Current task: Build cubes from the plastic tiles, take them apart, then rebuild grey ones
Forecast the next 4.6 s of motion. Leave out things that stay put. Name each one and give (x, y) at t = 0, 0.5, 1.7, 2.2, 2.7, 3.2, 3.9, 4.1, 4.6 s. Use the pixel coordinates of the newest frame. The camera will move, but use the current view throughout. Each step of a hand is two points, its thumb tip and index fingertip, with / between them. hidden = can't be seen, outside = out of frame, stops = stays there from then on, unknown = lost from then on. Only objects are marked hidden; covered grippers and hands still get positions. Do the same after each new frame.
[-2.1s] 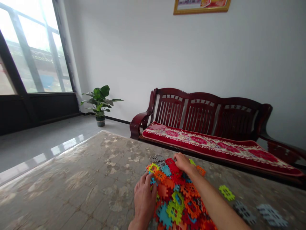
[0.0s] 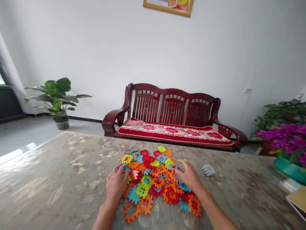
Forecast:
grey frame tile: (179, 166) (180, 162) (213, 188) (216, 188) (216, 187) (212, 169) hidden hidden hidden
solid grey tile: (180, 179) (180, 179) (180, 179) (180, 179) (180, 179) (180, 179) (180, 179) (180, 179) (186, 174)
right hand: (178, 171)/(176, 161) (182, 162)/(179, 165) (216, 193)/(217, 181) (215, 191)/(220, 180) (219, 190)/(222, 176) (213, 170)/(222, 160) (201, 174)/(199, 165) (186, 185)/(184, 170) (189, 177)/(184, 172)

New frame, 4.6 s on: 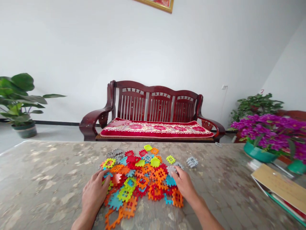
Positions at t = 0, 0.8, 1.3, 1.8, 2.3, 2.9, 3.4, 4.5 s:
solid grey tile: (172, 170) (195, 186) (198, 170) (191, 161) hidden hidden hidden hidden
small grey tile: hidden hidden hidden hidden (149, 157) (146, 157) (178, 160) (191, 161)
right hand: (173, 172)/(169, 168) (196, 190)/(196, 175) (200, 174)/(201, 161) (195, 162)/(196, 150) (175, 160)/(172, 154) (148, 162)/(147, 156) (176, 163)/(177, 152) (195, 167)/(193, 159)

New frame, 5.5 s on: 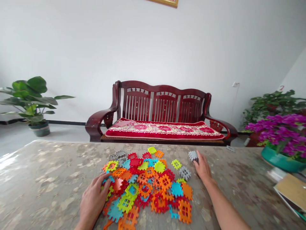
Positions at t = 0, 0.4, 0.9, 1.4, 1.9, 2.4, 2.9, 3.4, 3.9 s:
stack of grey window tiles: (185, 173) (185, 173) (185, 171) (186, 168) (181, 157) stops
left hand: (107, 179)/(110, 175) (108, 179)/(110, 175) (108, 179)/(110, 175) (108, 179)/(110, 175) (108, 180)/(110, 175) (108, 180)/(111, 176) (113, 182)/(115, 177) (103, 182)/(106, 177) (103, 183)/(103, 173)
right hand: (196, 161)/(196, 151) (196, 174)/(196, 166) (188, 177)/(184, 167) (187, 173)/(186, 165) (182, 160)/(181, 155) (186, 161)/(186, 155) (161, 173)/(158, 165) (138, 167)/(135, 160) (120, 170)/(110, 159)

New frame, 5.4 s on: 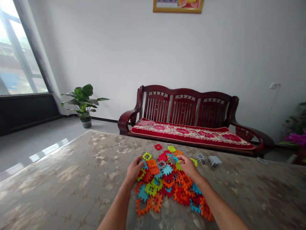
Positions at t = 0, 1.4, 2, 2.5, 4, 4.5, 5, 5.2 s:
grey window tile: hidden (161, 164) (161, 164) (161, 164) (161, 163) (169, 166) (175, 166) (174, 166)
right hand: (181, 165)/(175, 158) (173, 166)/(171, 155) (169, 166)/(170, 156) (168, 165)/(168, 158) (164, 162)/(163, 157) (177, 168)/(167, 162) (172, 171)/(173, 160) (173, 172)/(171, 159)

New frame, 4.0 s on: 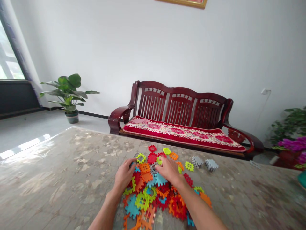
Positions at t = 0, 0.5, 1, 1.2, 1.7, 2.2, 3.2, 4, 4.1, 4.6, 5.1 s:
grey window tile: (155, 167) (165, 172) (171, 172) (170, 171) (190, 163) (197, 158) hidden hidden hidden hidden hidden
solid grey tile: hidden hidden hidden hidden hidden hidden (135, 158) (136, 156) (141, 157) (170, 169) (169, 169)
left hand: (134, 163)/(137, 161) (134, 163)/(137, 161) (134, 163)/(137, 161) (134, 164)/(137, 161) (134, 164)/(137, 161) (135, 163)/(137, 161) (123, 161)/(126, 157) (119, 161)/(122, 157) (119, 161)/(122, 157) (124, 162)/(127, 158) (124, 161)/(127, 158)
right hand: (158, 167)/(158, 160) (173, 174)/(162, 167) (167, 177)/(169, 164) (168, 178)/(167, 163) (188, 166)/(191, 155) (198, 161)/(202, 153) (146, 160)/(145, 153) (140, 162)/(136, 158) (144, 161)/(140, 159) (178, 172)/(174, 167) (171, 172)/(170, 163)

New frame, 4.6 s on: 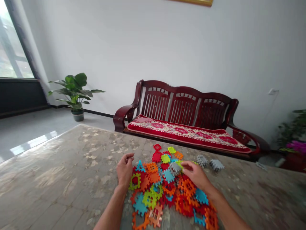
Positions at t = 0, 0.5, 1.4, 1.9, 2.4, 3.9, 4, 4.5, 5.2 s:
solid grey tile: (175, 167) (175, 168) (217, 162) hidden hidden hidden hidden hidden hidden
grey lattice tile: hidden hidden (174, 170) (174, 170) (174, 170) (202, 158) (202, 157) (202, 158) hidden
right hand: (183, 171)/(179, 166) (176, 170)/(175, 162) (220, 166)/(223, 160) (206, 164)/(204, 159) (176, 180)/(171, 160) (202, 161)/(206, 154) (202, 160)/(206, 153) (203, 162)/(203, 152) (171, 187)/(166, 173)

